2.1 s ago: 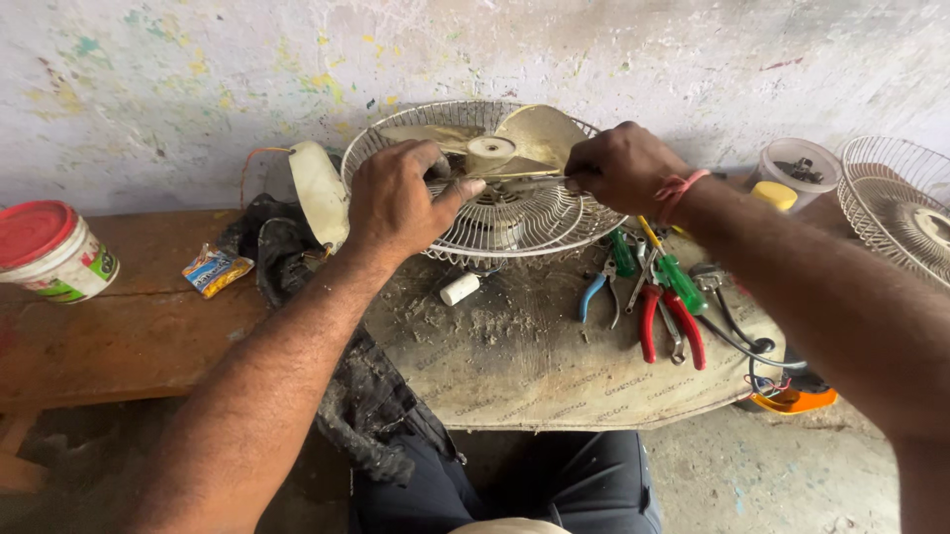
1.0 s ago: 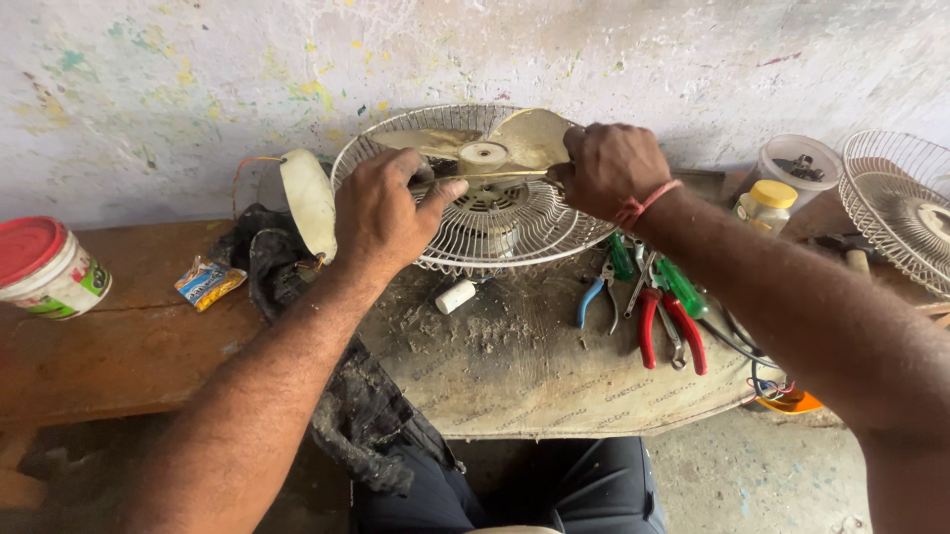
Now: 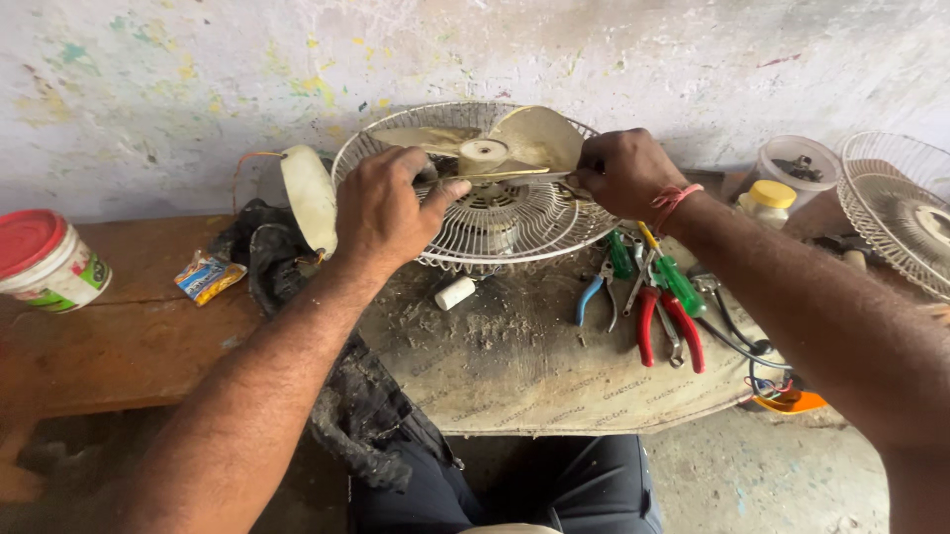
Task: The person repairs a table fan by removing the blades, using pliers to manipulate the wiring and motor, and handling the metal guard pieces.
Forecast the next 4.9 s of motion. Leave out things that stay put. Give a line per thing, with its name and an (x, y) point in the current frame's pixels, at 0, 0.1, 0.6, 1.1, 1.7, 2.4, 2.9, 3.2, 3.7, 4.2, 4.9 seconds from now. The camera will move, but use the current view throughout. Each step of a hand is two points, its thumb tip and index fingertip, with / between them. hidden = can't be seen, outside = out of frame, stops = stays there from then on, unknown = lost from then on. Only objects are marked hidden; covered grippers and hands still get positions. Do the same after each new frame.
right hand: (578, 177)/(584, 171) (567, 178)/(580, 175) (551, 185)/(583, 184) (552, 173)/(575, 172) (552, 154)/(578, 153) (570, 176)/(573, 179) (571, 175)/(581, 183) (575, 189)/(584, 186) (567, 162)/(584, 160) (575, 172)/(593, 183) (562, 173)/(581, 182)

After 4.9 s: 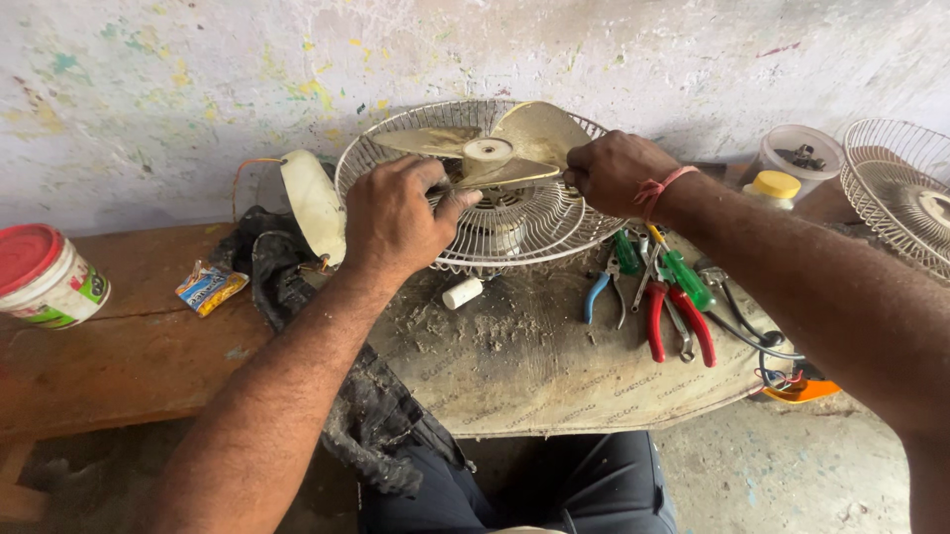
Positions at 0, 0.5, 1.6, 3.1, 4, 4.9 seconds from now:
right hand: (564, 172)/(584, 181) (569, 182)/(582, 182) (586, 163)/(596, 173) (576, 173)/(581, 172) (571, 159)/(587, 141) (583, 171)/(586, 173)

